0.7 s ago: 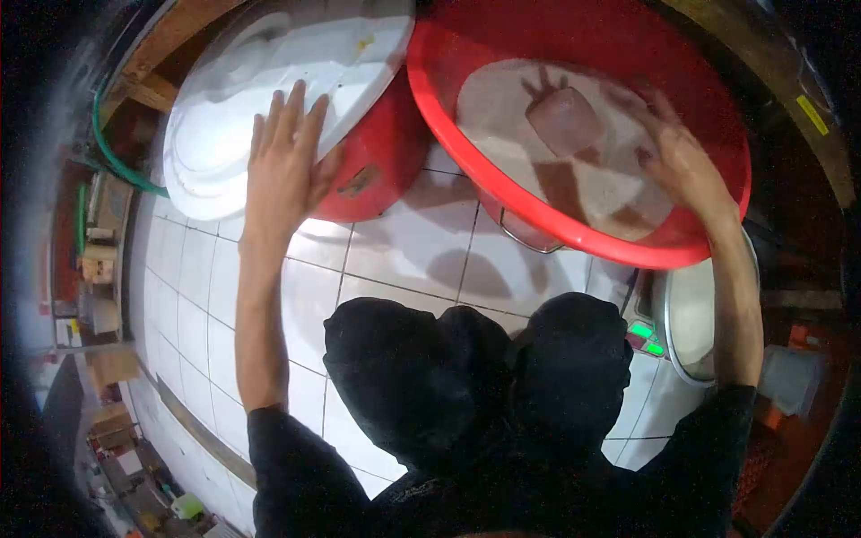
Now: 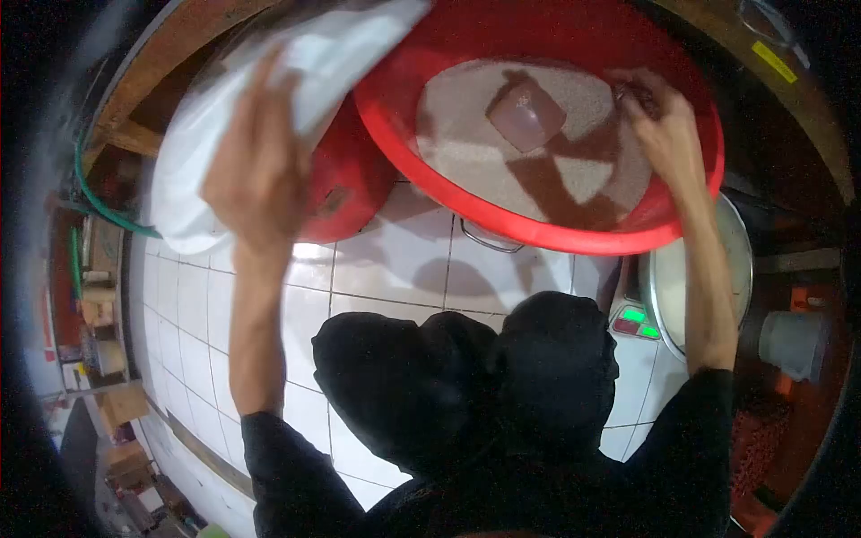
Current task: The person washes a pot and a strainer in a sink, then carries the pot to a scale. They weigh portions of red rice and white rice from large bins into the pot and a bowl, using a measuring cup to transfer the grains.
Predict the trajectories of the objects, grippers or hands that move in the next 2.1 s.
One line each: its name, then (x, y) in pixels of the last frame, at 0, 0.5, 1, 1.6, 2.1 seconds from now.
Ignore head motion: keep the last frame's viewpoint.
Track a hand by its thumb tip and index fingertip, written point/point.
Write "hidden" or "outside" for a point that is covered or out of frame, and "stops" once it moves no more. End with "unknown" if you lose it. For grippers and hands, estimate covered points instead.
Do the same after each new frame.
large white plastic bin lid with yellow stain: (276, 105) (529, 114) (567, 168) (638, 162) (638, 162)
left hand: (277, 111)/(295, 67) (542, 196)/(578, 166) (602, 302)/(613, 272) (682, 289)/(676, 240) (664, 265)/(658, 242)
right hand: (624, 101)/(617, 77) (730, 136)/(729, 113) (789, 287)/(790, 274) (700, 464)/(714, 460) (540, 502)/(537, 497)

